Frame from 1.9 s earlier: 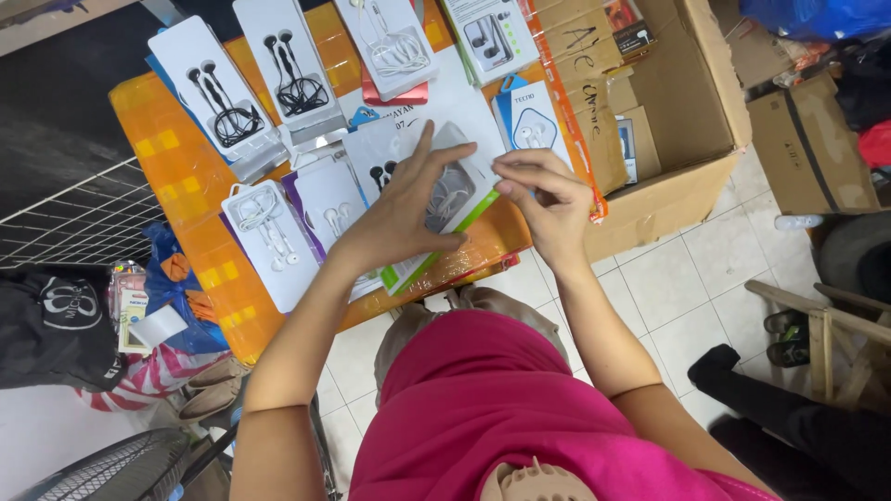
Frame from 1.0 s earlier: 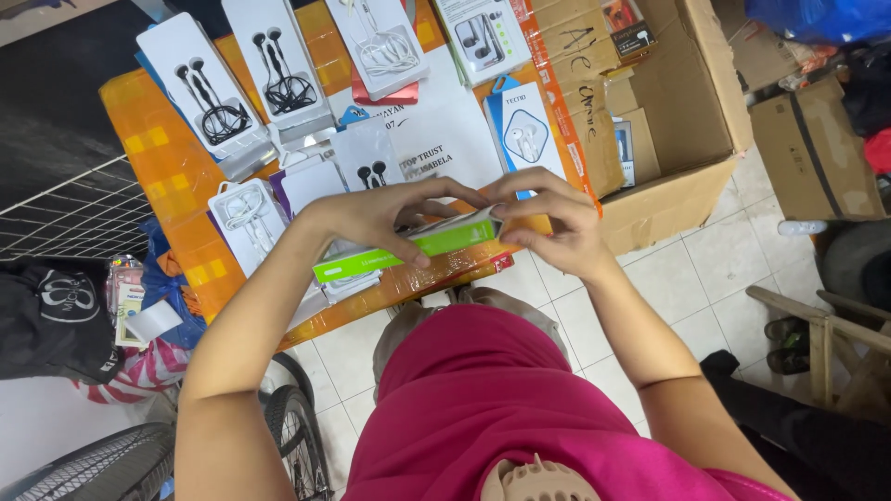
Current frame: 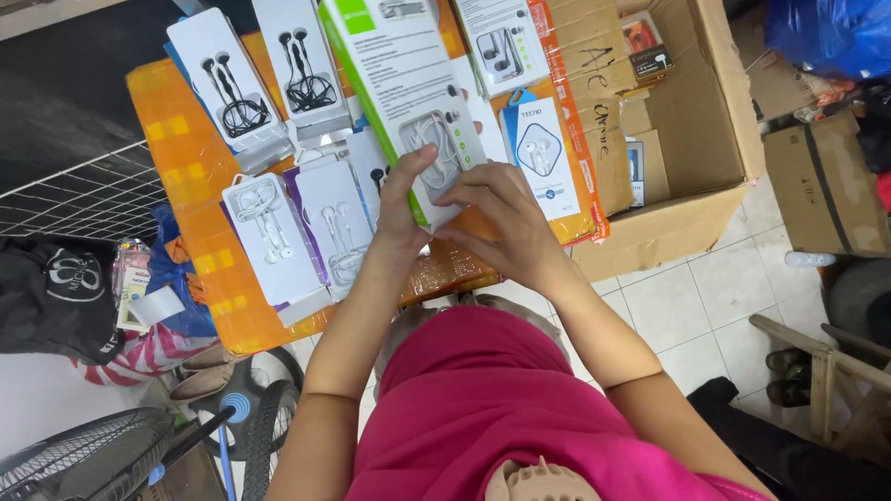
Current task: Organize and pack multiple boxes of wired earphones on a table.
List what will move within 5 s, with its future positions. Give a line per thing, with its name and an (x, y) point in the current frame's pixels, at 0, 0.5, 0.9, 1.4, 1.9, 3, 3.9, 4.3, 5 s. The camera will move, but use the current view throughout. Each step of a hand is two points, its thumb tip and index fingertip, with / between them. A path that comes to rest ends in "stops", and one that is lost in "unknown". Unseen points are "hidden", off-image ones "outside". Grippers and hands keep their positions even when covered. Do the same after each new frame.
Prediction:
green and white earphone box: (404, 104) (383, 116) (374, 135) (337, 130) (326, 116) (390, 121) (393, 139) (396, 135) (379, 127)
left hand: (424, 150)/(442, 97) (431, 154)/(444, 112) (403, 141)/(420, 129) (408, 152)/(389, 124) (422, 167)/(396, 113) (409, 155)/(431, 96) (382, 151)/(414, 106) (390, 152)/(424, 112) (388, 149)/(417, 104)
right hand: (445, 238)/(446, 200) (448, 233)/(455, 220) (446, 214)/(452, 209) (458, 215)/(467, 196) (452, 230)/(470, 191) (445, 221)/(456, 206) (464, 226)/(467, 223) (444, 232)/(435, 216) (444, 234)/(448, 216)

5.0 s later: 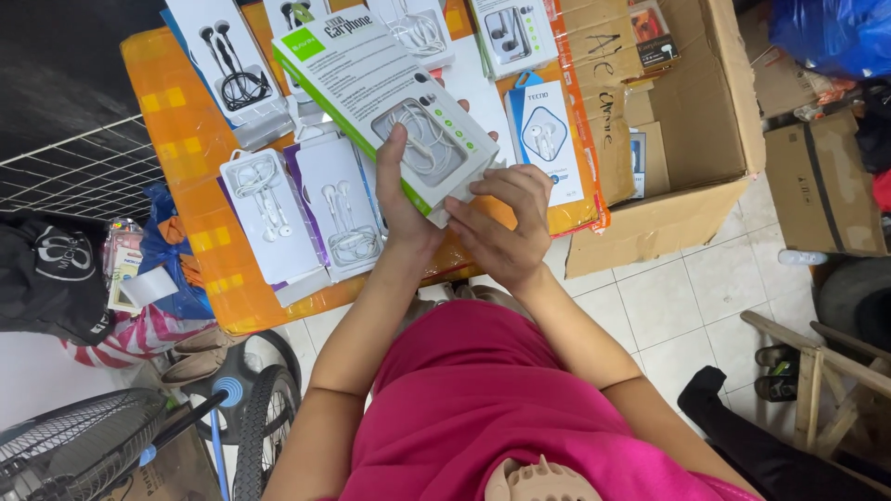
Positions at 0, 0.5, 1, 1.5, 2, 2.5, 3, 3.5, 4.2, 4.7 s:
green and white earphone box: (386, 109) (375, 109) (363, 107) (361, 106) (399, 115) (390, 101) (381, 97) (393, 98) (433, 119) (463, 150)
left hand: (394, 132)/(425, 89) (399, 140)/(427, 99) (397, 144)/(417, 99) (403, 144)/(418, 102) (386, 133)/(423, 90) (379, 137)/(416, 77) (377, 145)/(416, 74) (398, 154)/(431, 77) (435, 162)/(467, 122) (457, 179)/(425, 155)
right hand: (447, 221)/(452, 203) (439, 225)/(455, 203) (440, 225)/(458, 208) (442, 223)/(453, 201) (454, 204)/(459, 161) (475, 185)/(497, 159) (488, 178)/(496, 173) (487, 182)/(496, 160) (443, 224)/(461, 188) (491, 211)/(506, 168)

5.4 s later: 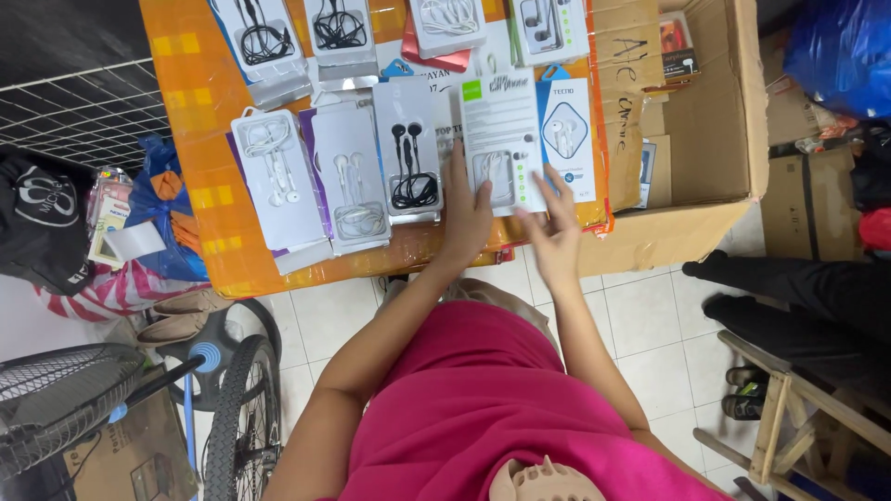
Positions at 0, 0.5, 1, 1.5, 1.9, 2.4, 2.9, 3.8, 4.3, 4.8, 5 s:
green and white earphone box: (503, 142) (557, 4) outside outside stops
red itel earphone box: (436, 57) (436, 57) (436, 57) (436, 57) outside outside (384, 10) (205, 22) (199, 18) outside outside
white tray with white earphones: (448, 11) (448, 11) (448, 11) outside outside outside outside (420, 189) (425, 156) (436, 132) (438, 127)
left hand: (486, 184)/(456, 142) (537, 58)/(514, 2) (530, 42)/outside outside outside/(422, 15) outside/(455, 2) (402, 50)/(441, 39) (272, 42)/(327, 20) (272, 47)/(335, 23) (334, 35)/(267, 1) (325, 30)/outside
right hand: (519, 212)/(534, 175) (592, 52)/(599, 24) (571, 36)/(586, 7) outside outside/(491, 2) (458, 6)/(496, 1) (453, 88)/(509, 5) (513, 256)/(451, 152) (507, 230)/(475, 113) (500, 203)/(486, 93) (502, 205)/(487, 94)

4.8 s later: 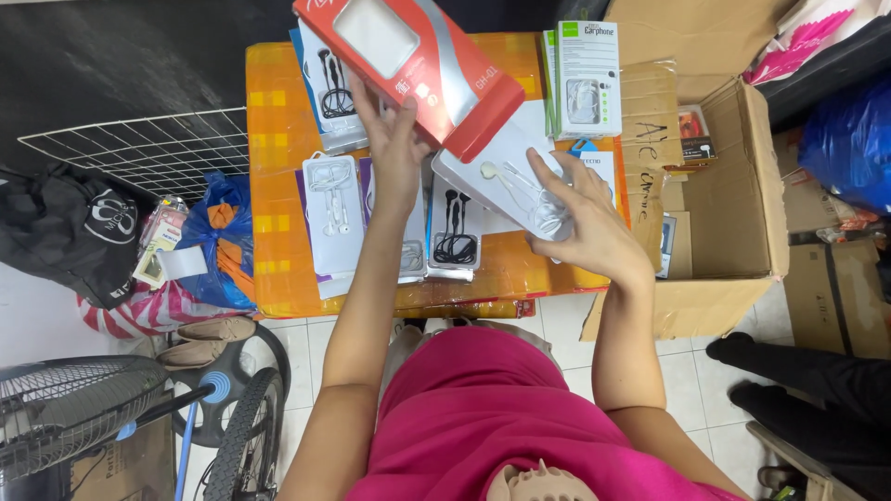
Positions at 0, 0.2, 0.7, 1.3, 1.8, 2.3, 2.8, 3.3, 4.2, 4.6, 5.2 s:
red itel earphone box: (411, 63) (397, 59) (406, 59) (402, 68) (401, 65) (381, 41) (407, 49) (410, 55) (385, 51) (416, 55) (436, 71)
white tray with white earphones: (508, 181) (509, 178) (517, 179) (502, 190) (497, 194) (498, 191) (499, 193) (508, 176) (487, 163) stops
left hand: (412, 102)/(360, 72) (405, 97)/(364, 63) (442, 159)/(418, 70) (435, 119)/(402, 100) (423, 116)/(418, 105) (410, 115)/(403, 90) (421, 119)/(428, 116) (438, 163)/(450, 103) (429, 155)/(424, 84) (447, 163)/(451, 100) (450, 172)/(460, 109)
right hand: (534, 246)/(530, 155) (535, 248)/(531, 156) (546, 248)/(541, 159) (536, 260)/(525, 168) (530, 264)/(516, 176) (531, 263)/(518, 174) (533, 263)/(520, 174) (530, 249)/(532, 161) (483, 236)/(519, 155) (492, 238)/(512, 149) (493, 234)/(490, 169)

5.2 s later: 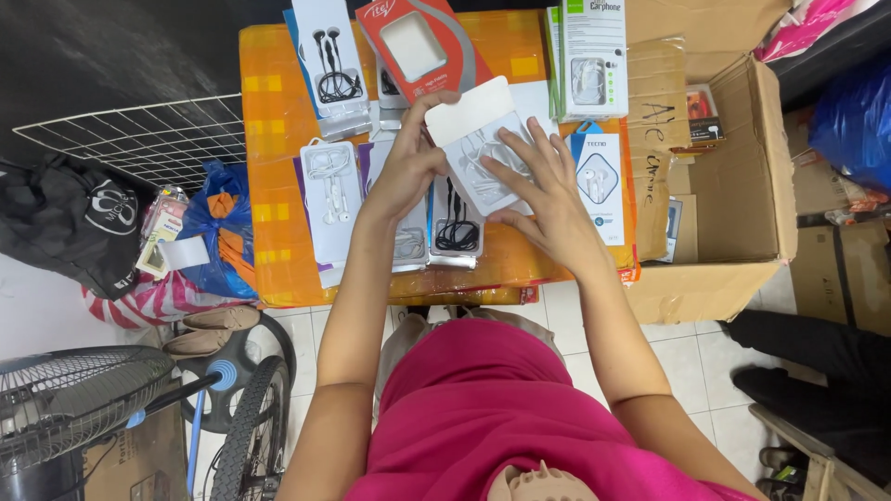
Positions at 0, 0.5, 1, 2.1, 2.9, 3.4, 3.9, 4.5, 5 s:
red itel earphone box: (425, 58) (467, 74) (475, 77) (495, 92) (497, 108) (497, 127) (497, 147) (477, 142) (465, 151)
white tray with white earphones: (486, 156) (496, 166) (502, 174) (489, 74) (490, 90) (483, 110) hidden hidden hidden
left hand: (444, 163)/(454, 97) (460, 193)/(488, 136) (464, 192)/(490, 137) (491, 171)/(480, 130) (468, 180)/(480, 153) (463, 168)/(469, 131) (471, 179)/(470, 136) (472, 182)/(467, 140) (520, 177)/(447, 117)
right hand: (490, 227)/(485, 159) (482, 213)/(525, 105) (498, 178)/(515, 124) (518, 185)/(514, 165) (563, 185)/(559, 186) (528, 177)/(535, 157) (538, 166)/(544, 153) (520, 177)/(527, 163) (530, 162)/(536, 148)

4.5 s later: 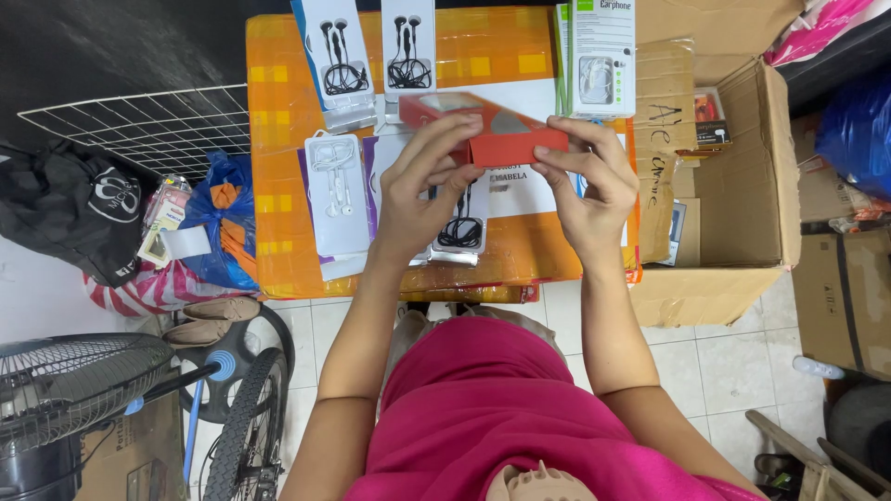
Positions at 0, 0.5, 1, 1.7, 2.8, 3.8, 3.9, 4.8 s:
red itel earphone box: (487, 128) (475, 137) (464, 150) (466, 160) (471, 160) (487, 120) (478, 121) (487, 69)
left hand: (481, 168)/(478, 125) (529, 167)/(459, 100) (528, 174)/(487, 93) (523, 196)/(498, 91) (522, 207)/(517, 100) (539, 164)/(496, 53) (530, 160)/(510, 55) (473, 136)/(439, 70)
right hand: (529, 165)/(538, 151) (540, 151)/(547, 136) (534, 145)/(523, 110) (521, 143)/(525, 120) (537, 148)/(532, 116) (520, 154)/(535, 115) (526, 149)/(531, 122) (538, 156)/(573, 96)

